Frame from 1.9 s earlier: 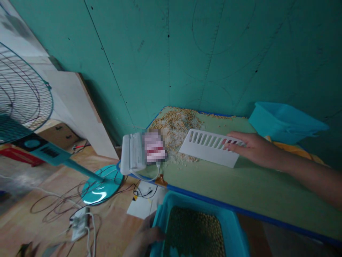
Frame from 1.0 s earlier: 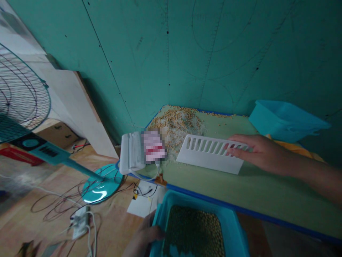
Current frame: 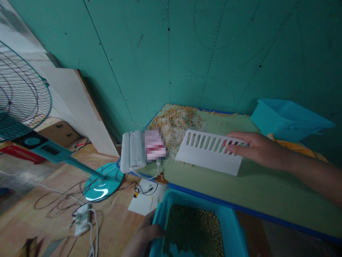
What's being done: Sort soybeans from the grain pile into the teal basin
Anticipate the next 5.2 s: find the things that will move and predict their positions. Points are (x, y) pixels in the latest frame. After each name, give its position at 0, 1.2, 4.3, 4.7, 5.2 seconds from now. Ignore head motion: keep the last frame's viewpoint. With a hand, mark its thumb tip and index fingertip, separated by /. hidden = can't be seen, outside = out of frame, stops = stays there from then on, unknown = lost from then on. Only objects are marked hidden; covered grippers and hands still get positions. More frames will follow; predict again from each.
white slotted plastic scraper: (211, 151) (223, 155) (213, 154) (211, 157) (210, 158)
teal basin holding beans: (197, 231) (196, 231) (185, 215) (184, 217) (184, 219)
left hand: (163, 234)/(172, 211) (161, 236)/(170, 216) (147, 220)/(153, 207) stops
right hand: (225, 148)/(224, 152) (237, 149)/(235, 153) (221, 143)/(219, 143) (221, 145)/(217, 145) (219, 147)/(216, 146)

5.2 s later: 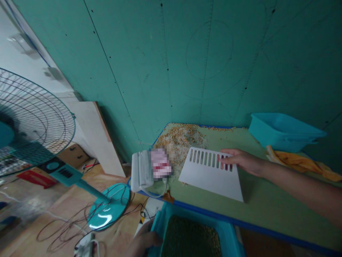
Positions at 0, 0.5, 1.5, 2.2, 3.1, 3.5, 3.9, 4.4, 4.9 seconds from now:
white slotted plastic scraper: (213, 173) (216, 171) (210, 177) (210, 177) (211, 197) (224, 220) (207, 183) (229, 165) (238, 170)
teal basin holding beans: (193, 239) (193, 242) (192, 246) (194, 248) (192, 252) (194, 253) (195, 254) (204, 251) (204, 253)
left hand: (157, 243)/(165, 228) (158, 244)/(164, 229) (160, 245)/(166, 226) (162, 243)/(169, 217) (161, 243)/(167, 223) (162, 244)/(170, 218) (161, 247)/(168, 215) (171, 245)/(178, 220) (170, 247)/(177, 222)
right hand: (219, 162)/(217, 161) (222, 159)/(222, 159) (215, 164)/(214, 164) (216, 164)/(215, 165) (221, 186)/(221, 190) (265, 239)/(246, 237) (233, 184)/(224, 187) (246, 167)/(241, 166) (258, 172)/(252, 172)

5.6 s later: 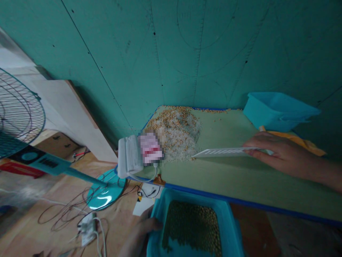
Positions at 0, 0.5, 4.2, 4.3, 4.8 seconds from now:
white slotted plastic scraper: (230, 151) (230, 155) (223, 150) (224, 149) (215, 151)
left hand: (161, 225)/(168, 205) (162, 225)/(171, 206) (163, 230)/(171, 211) (162, 230)/(171, 210) (162, 230)/(169, 213)
right hand: (248, 153)/(243, 153) (252, 157)/(246, 157) (233, 140)/(231, 139) (233, 139)/(231, 139) (224, 142)/(222, 142)

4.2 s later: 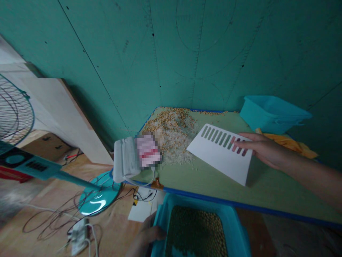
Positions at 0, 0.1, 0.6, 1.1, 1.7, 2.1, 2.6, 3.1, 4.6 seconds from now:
white slotted plastic scraper: (223, 152) (223, 151) (214, 154) (210, 150) (211, 152) (207, 154) (205, 154) (204, 153) (209, 199)
teal basin holding beans: (198, 233) (198, 233) (198, 234) (197, 234) (195, 233) (195, 233) (193, 234) (193, 233) (189, 234)
right hand: (232, 142)/(230, 141) (233, 142)/(231, 142) (223, 145)/(221, 144) (221, 142)/(219, 142) (220, 145)/(220, 148) (219, 147)/(217, 149) (217, 148)/(216, 150) (216, 147)/(215, 149) (250, 203)/(236, 208)

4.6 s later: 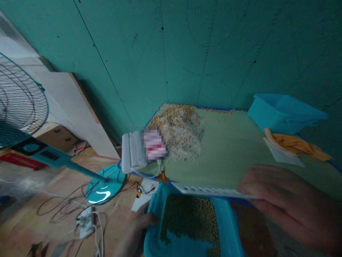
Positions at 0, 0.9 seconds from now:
white slotted plastic scraper: (214, 191) (215, 165)
right hand: (256, 197)/(241, 201) (241, 170)/(234, 171)

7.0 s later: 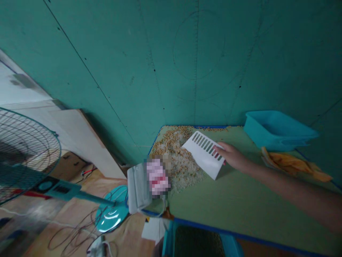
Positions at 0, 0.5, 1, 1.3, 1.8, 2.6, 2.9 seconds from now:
white slotted plastic scraper: (205, 153) (202, 159) (204, 154) (204, 162) (204, 166) (205, 173) (206, 177)
right hand: (213, 148)/(212, 151) (212, 158)/(211, 162) (220, 155)/(216, 155) (220, 162)/(214, 161) (217, 164)/(212, 164) (218, 170)/(215, 173) (219, 174)/(215, 176)

